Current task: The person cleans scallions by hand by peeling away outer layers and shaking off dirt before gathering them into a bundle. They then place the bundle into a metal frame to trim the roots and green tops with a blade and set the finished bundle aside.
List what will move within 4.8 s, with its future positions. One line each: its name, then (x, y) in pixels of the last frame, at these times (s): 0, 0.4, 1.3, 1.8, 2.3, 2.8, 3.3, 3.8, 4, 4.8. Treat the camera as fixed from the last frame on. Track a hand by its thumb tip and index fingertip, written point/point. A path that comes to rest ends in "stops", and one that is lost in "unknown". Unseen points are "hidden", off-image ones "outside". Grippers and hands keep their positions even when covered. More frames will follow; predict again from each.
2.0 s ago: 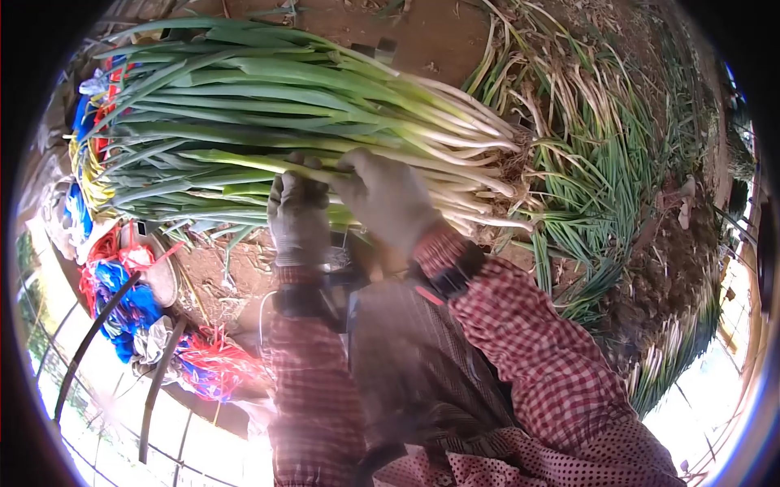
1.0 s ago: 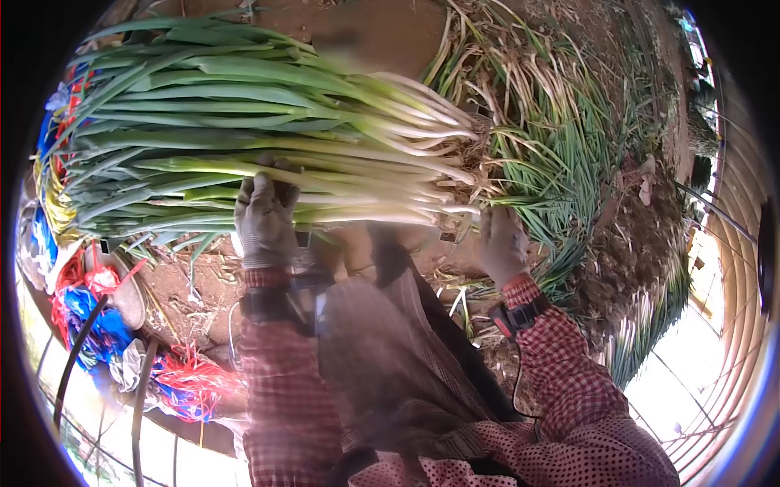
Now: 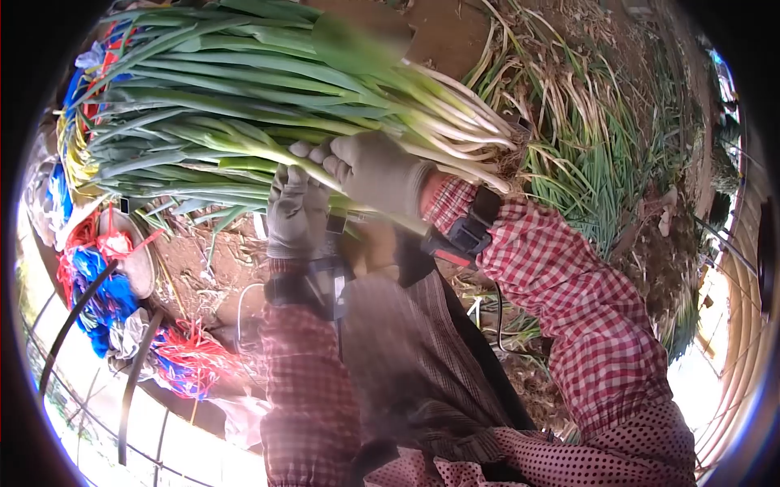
single scallion: (319, 174) (328, 185) (338, 131) hidden hidden hidden hidden hidden hidden hidden
bunch of scallions: hidden hidden hidden hidden hidden hidden (455, 352) (455, 352) (459, 347) (494, 372)
left hand: (296, 168)/(302, 147) (288, 174)/(297, 153) (263, 104)/(257, 120) (294, 113)/(280, 73) (336, 263)/(299, 256) (406, 387)/(405, 380) (398, 367)/(399, 361) (451, 332)/(451, 324) (462, 346)/(460, 339) (481, 349)/(481, 347)
right hand: (325, 166)/(331, 169) (440, 199)/(443, 205) (543, 305)/(548, 300) (455, 152)/(476, 121) (470, 170)/(465, 135) (374, 309)/(377, 298) (363, 346)/(361, 344) (449, 325)/(436, 331) (448, 325)/(440, 326) (456, 335)/(447, 330)

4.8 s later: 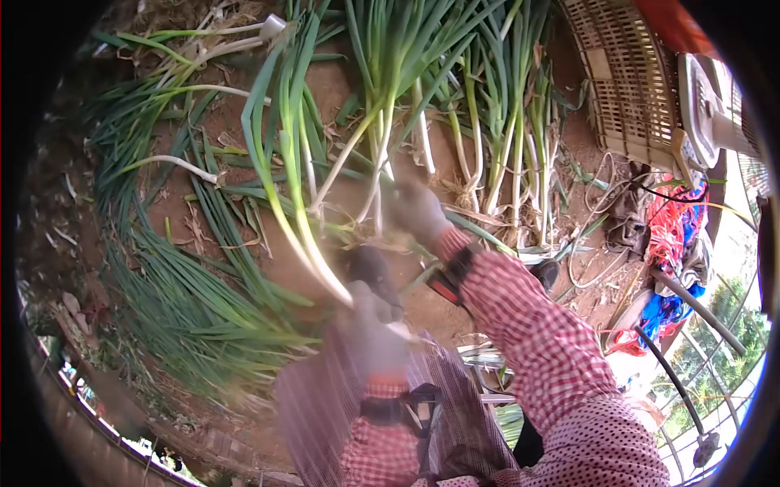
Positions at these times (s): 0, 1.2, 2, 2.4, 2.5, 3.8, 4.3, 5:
bunch of scallions: (288, 201) (224, 187) (260, 154) (316, 152) (328, 149) (303, 143) (335, 159) (357, 170)
thick scallion: hidden hidden (416, 63) (416, 63) (416, 63) (404, 61) (382, 118) hidden
left hand: (364, 284)/(369, 296) (259, 295)/(280, 272) (284, 274)/(308, 254) (336, 259)/(353, 251) (348, 257)/(363, 251) (352, 245)/(361, 246) (400, 264)/(394, 253) (396, 277)/(405, 275)
right hand: (387, 200)/(399, 192) (330, 151)/(342, 151) (382, 179)/(391, 162) (433, 172)/(440, 169) (447, 166)/(455, 165) (386, 141)/(406, 139) (395, 219)/(397, 218) (395, 104)/(381, 116)

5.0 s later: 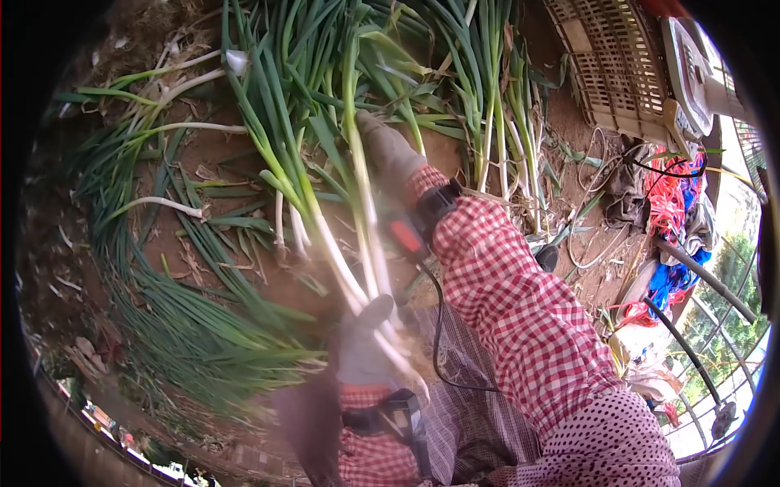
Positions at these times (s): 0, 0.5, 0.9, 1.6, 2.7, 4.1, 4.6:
bunch of scallions: (314, 209) (317, 220) (330, 227) (307, 202) (394, 225) (412, 231) (378, 217)
long green scallion leaf: hidden (411, 128) (436, 225) hidden hidden hidden hidden
left hand: (380, 301)/(390, 295) (366, 298)/(384, 294) (381, 293)/(389, 290) (376, 292)/(366, 289) (462, 312)/(453, 301) (462, 307)/(470, 306) (442, 301)/(446, 296)
right hand: (357, 116)/(345, 131) (417, 180)/(416, 187) (476, 320)/(469, 319) (440, 181)/(449, 178) (468, 353)/(471, 308) (462, 211)/(449, 218) (487, 302)/(492, 295)

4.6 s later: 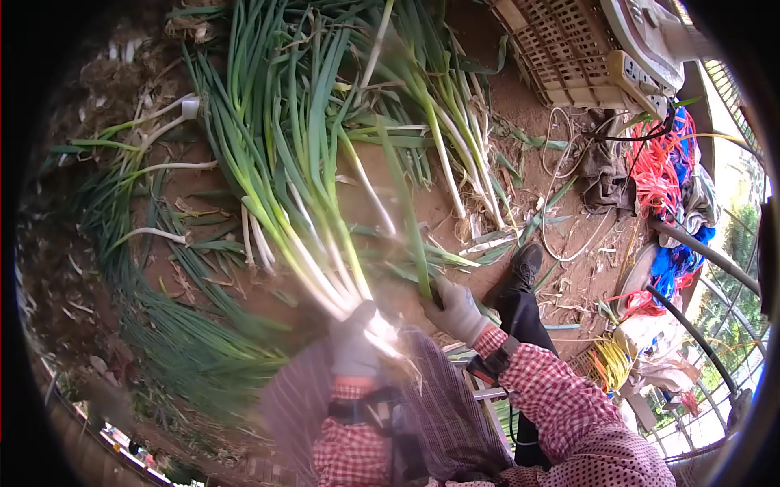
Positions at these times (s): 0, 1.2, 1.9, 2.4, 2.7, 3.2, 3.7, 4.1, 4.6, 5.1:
bunch of scallions: (299, 231) (255, 227) (312, 210) (324, 219) (314, 220) (283, 198) (317, 191) (369, 208) (391, 231) (414, 238)
long scallion: (429, 110) (429, 110) (439, 113) (450, 116) (398, 132) hidden hidden hidden hidden hidden
thin bent scallion: hidden hidden hidden hidden hidden hidden (489, 112) (513, 207) (510, 217) (506, 254)
left hand: (366, 305)/(373, 300) (323, 326)/(330, 294) (382, 300)/(377, 277) (403, 301)/(396, 289) (383, 297)/(389, 292) (369, 287)/(370, 283) (399, 271)/(399, 264) (439, 292)/(440, 289) (461, 326)/(465, 330) (481, 323)/(481, 316)
right hand: (422, 305)/(429, 297) (459, 252)/(459, 244) (435, 189)/(444, 180) (415, 250)/(421, 217) (425, 204)/(429, 182) (443, 150)/(445, 148) (500, 126)/(505, 123) (503, 251)/(500, 239) (498, 267)/(485, 251) (500, 313)/(493, 310)

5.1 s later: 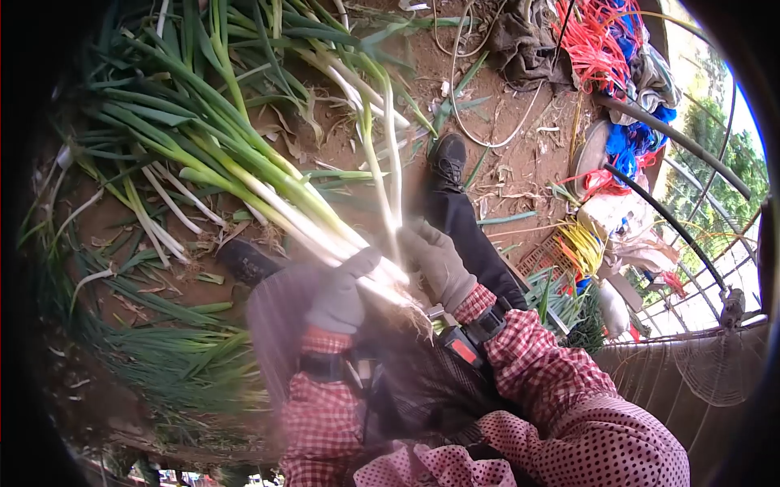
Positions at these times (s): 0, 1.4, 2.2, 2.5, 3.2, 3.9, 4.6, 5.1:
bunch of scallions: (258, 183) (240, 182) (207, 172) (227, 167) (252, 174) (264, 170) (222, 163) (180, 145)
thin bent scallion: (390, 158) (331, 141) hidden hidden hidden hidden hidden hidden
curved scallion: hidden outside outside outside (368, 58) (342, 125) (309, 64) hidden
left hand: (371, 255)/(372, 245) (340, 261)/(354, 247) (312, 295)/(325, 256) (322, 279)/(333, 254) (344, 250)/(344, 229) (354, 239)/(353, 226) (299, 271)/(311, 246) (238, 292)/(256, 272)
right hand: (399, 235)/(393, 231) (392, 98)/(406, 91) (352, 51)/(362, 56) (360, 51)/(371, 54) (442, 179)/(427, 191) (414, 227)/(402, 216) (338, 36)/(350, 33) (330, 47)/(340, 47)

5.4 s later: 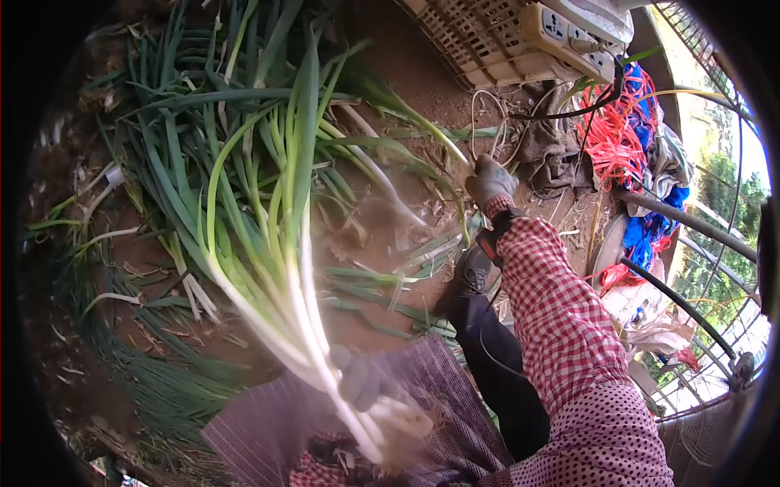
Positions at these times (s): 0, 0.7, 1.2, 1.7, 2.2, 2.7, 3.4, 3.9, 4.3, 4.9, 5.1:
bunch of scallions: (266, 268) (313, 278) (318, 287) (302, 297) (322, 298) (274, 384) outside outside (540, 473) (475, 471) (464, 471)
slender scallion: (414, 116) (376, 271) hidden hidden hidden hidden hidden hidden hidden hidden hidden
left hand: (342, 383)/(357, 346) (380, 352)/(391, 347) (374, 368)/(382, 355) (366, 366)/(378, 370) (400, 378)/(413, 375) outside (359, 475)/(388, 459) (494, 415)/(481, 403) (566, 401)/(561, 393) (471, 478)/outside (471, 467)/(459, 481)
right hand: (469, 178)/(475, 169) (441, 387)/(433, 366) (366, 264)/(364, 252) (369, 302)/(373, 295) (441, 385)/(460, 312) (360, 486)/(355, 479) outside outside outside (436, 471)/(438, 470) (433, 475)/(427, 476)

